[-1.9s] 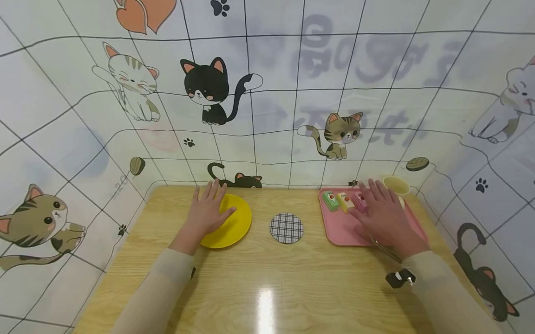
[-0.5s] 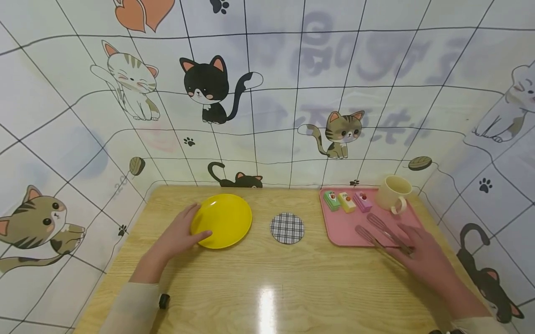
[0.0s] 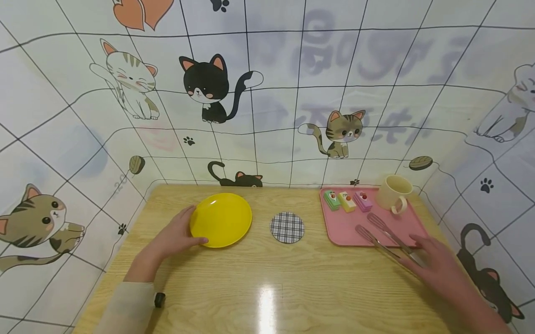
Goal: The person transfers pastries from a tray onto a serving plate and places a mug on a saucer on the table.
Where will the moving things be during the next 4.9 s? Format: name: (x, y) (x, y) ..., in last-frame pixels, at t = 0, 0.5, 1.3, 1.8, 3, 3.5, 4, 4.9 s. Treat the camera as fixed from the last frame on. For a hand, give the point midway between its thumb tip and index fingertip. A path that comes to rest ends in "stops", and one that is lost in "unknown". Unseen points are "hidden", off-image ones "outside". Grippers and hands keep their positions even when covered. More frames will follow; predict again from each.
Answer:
metal serving tongs: (392, 244) (392, 244) (392, 242) (392, 241) (373, 226) (364, 223) (359, 222) (357, 222)
right hand: (407, 248) (410, 258) (409, 259) (409, 258) (387, 239) (378, 235) (374, 235) (371, 237)

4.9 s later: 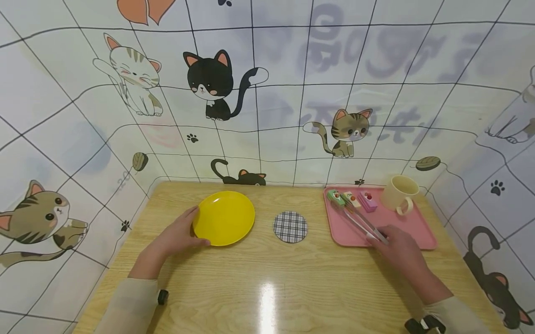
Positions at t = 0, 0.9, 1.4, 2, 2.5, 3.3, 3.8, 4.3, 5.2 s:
metal serving tongs: (363, 223) (363, 220) (354, 218) (338, 215) (320, 213) (298, 210) (284, 209) (272, 210) (260, 210)
green cake slice: (336, 198) (334, 193) (324, 192) (308, 191) (290, 193) (268, 193) (255, 193) (242, 197) (233, 200)
right hand: (376, 238) (375, 234) (367, 234) (350, 229) (335, 227) (314, 222) (301, 218) (287, 218) (275, 218)

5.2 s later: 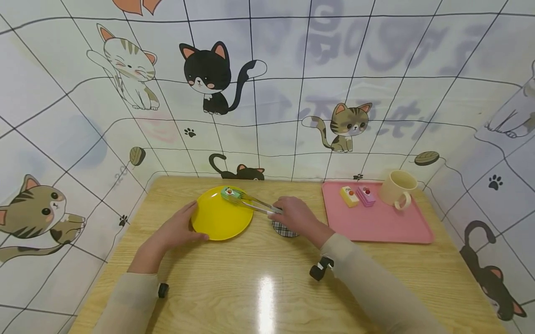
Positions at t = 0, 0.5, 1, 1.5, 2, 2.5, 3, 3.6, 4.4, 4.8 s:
metal serving tongs: (258, 205) (258, 205) (261, 205) (283, 204) (318, 204) (352, 207) (373, 211) (377, 219) stops
right hand: (274, 213) (273, 214) (276, 213) (296, 215) (332, 221) (364, 223) (386, 228) (389, 234) (388, 237) (389, 238)

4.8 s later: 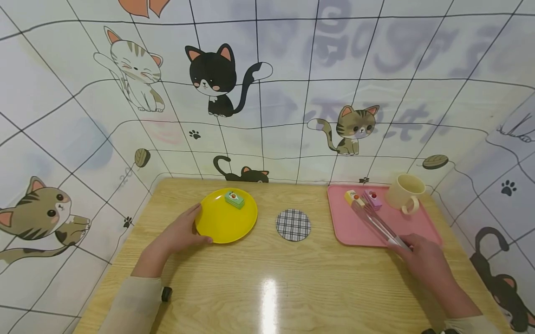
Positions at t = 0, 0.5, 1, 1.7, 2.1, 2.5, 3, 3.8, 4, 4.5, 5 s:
metal serving tongs: (383, 227) (381, 225) (373, 221) (341, 216) (319, 220) (302, 222) (283, 223) (258, 224) (253, 223) (248, 220) (246, 219)
yellow cake slice: (354, 199) (354, 197) (344, 191) (310, 190) (285, 197) (268, 201) (248, 206) (224, 208) (221, 207) (218, 204) (216, 204)
right hand: (396, 243) (395, 241) (387, 238) (356, 233) (334, 232) (319, 233) (302, 233) (273, 232) (268, 232) (262, 231) (260, 229)

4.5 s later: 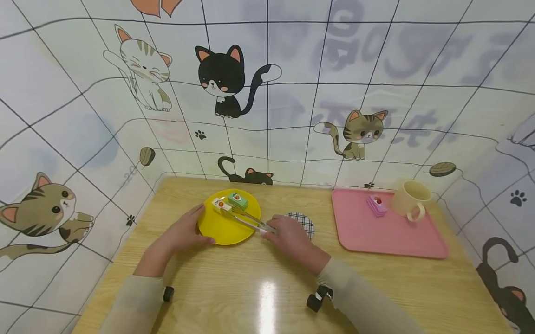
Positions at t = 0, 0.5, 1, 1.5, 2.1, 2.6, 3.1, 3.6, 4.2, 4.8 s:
metal serving tongs: (252, 222) (249, 221) (249, 220) (251, 220) (261, 222) (289, 224) (332, 223) (368, 227) (400, 233) (406, 235)
right hand: (265, 233) (264, 231) (264, 231) (266, 232) (279, 236) (307, 236) (347, 243) (379, 247) (408, 253) (416, 255)

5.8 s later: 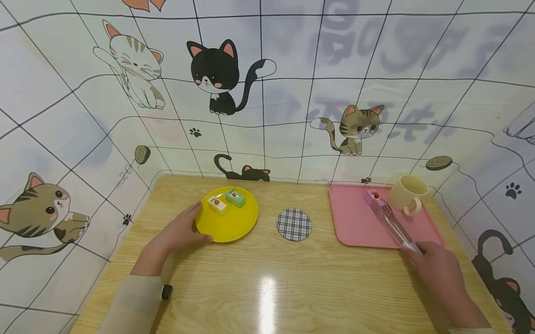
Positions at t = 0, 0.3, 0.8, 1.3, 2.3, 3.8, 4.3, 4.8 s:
metal serving tongs: (400, 231) (398, 229) (387, 224) (364, 220) (314, 223) (265, 225) (260, 224) (260, 224)
pink cake slice: (374, 199) (373, 198) (361, 194) (334, 191) (277, 202) (229, 221) (225, 220) (225, 218)
right hand: (414, 247) (411, 247) (400, 242) (378, 238) (329, 234) (284, 231) (278, 229) (279, 229)

